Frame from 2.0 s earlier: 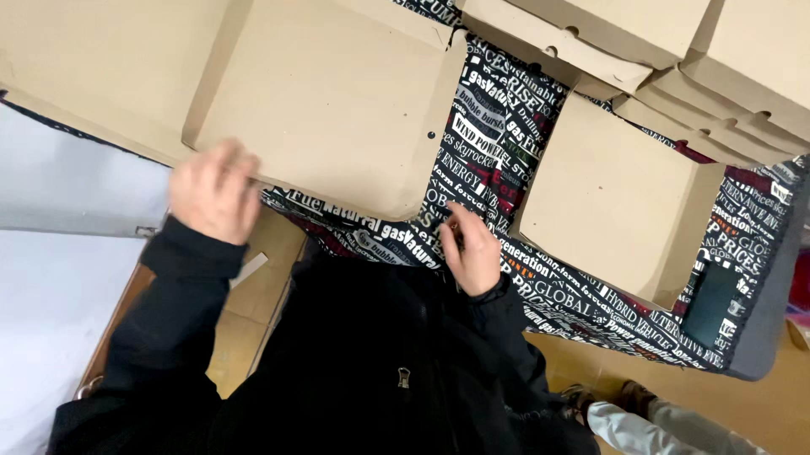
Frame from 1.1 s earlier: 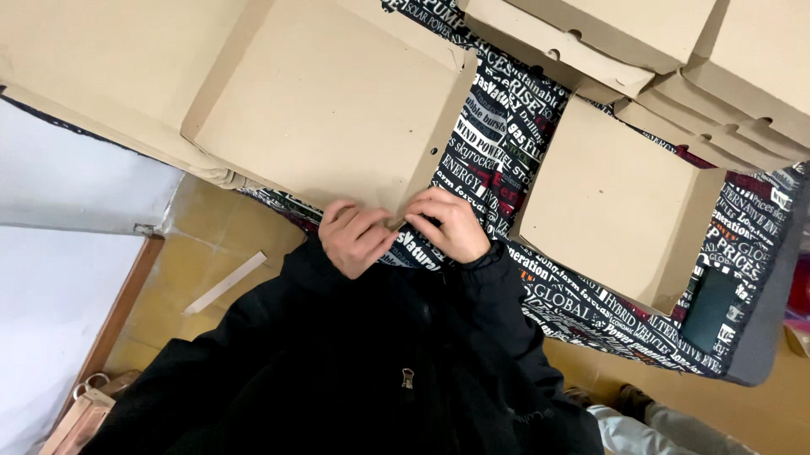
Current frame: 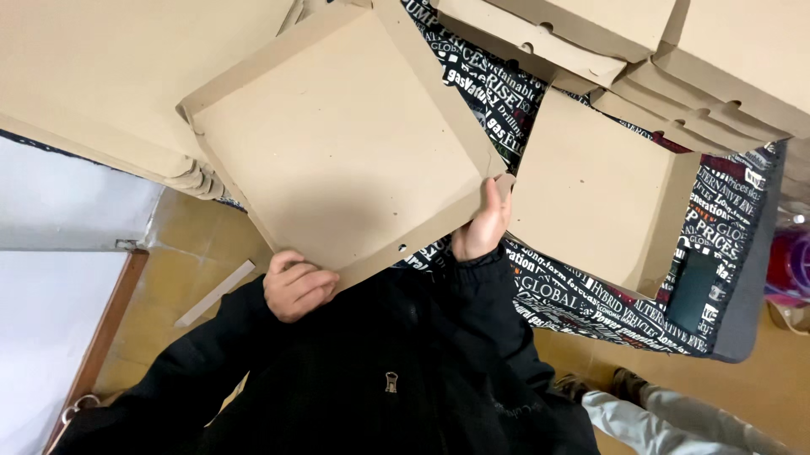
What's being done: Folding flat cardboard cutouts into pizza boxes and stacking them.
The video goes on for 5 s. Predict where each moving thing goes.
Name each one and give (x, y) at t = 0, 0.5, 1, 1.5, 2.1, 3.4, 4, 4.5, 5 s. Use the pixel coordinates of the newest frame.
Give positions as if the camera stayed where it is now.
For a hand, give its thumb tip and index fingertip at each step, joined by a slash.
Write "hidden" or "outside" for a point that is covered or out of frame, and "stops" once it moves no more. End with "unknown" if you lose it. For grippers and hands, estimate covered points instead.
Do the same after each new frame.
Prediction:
cardboard pizza box base tray: (342, 143) (325, 143) (318, 137) (324, 151) (365, 184) (353, 184) (439, 165) (462, 170) (471, 171)
cardboard pizza box lid: (597, 192) (597, 192) (597, 192) (597, 192) (597, 192) (598, 200) (691, 211) (505, 160) (480, 179)
left hand: (337, 283)/(326, 291) (325, 277)/(312, 286) (232, 233)/(205, 208) (201, 230)/(187, 184) (218, 234)/(217, 184) (220, 227)/(229, 188) (328, 212)/(325, 171) (398, 272)/(388, 177) (371, 249)/(378, 179)
right hand: (491, 174)/(502, 160) (485, 179)/(472, 153) (456, 185)/(455, 159) (479, 216)/(461, 169) (538, 138)/(523, 117) (615, 289)/(589, 294) (690, 320)/(736, 308) (448, 265)/(474, 235) (414, 261)/(412, 239)

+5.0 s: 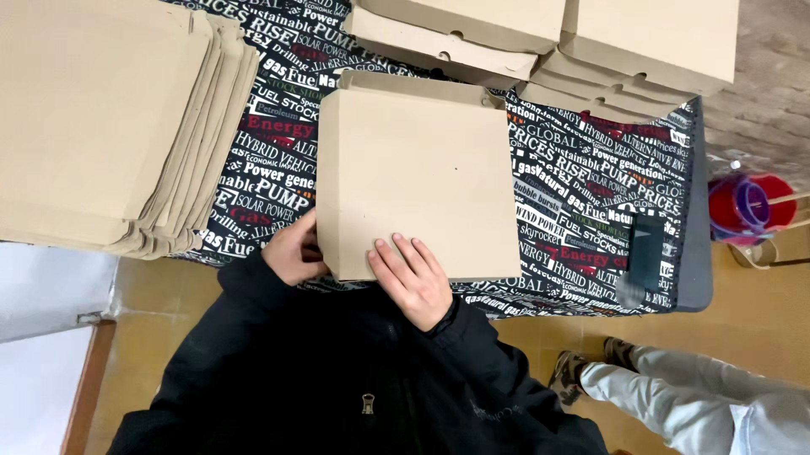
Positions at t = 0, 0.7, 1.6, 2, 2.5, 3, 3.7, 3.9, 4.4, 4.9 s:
cardboard pizza box base tray: (418, 177) (420, 168) (497, 126) (542, 102) hidden hidden hidden hidden hidden hidden
cardboard pizza box lid: (420, 185) (423, 175) (430, 174) (572, 91) outside outside outside stops
flat cardboard cutout: (70, 116) (70, 116) (70, 116) (70, 116) (70, 116) (70, 116) (70, 116) (70, 116) (44, 114) (170, 188)
left hand: (335, 271)/(329, 201) (329, 49)/(333, 46) (358, 95)/(360, 88) outside (606, 92)/(632, 66) (643, 27)/(648, 11) (522, 128)/(533, 96) (348, 153)/(341, 125) (134, 185)/(139, 196) (269, 267)/(264, 269)
right hand: (374, 275)/(368, 255) (477, 282)/(533, 226) (481, 280)/(524, 225) (629, 228)/(646, 198) (717, 118)/(715, 122) (590, 198)/(607, 178) (544, 223)/(545, 210) (551, 214)/(552, 200) (558, 226)/(557, 214) (550, 228)/(552, 215)

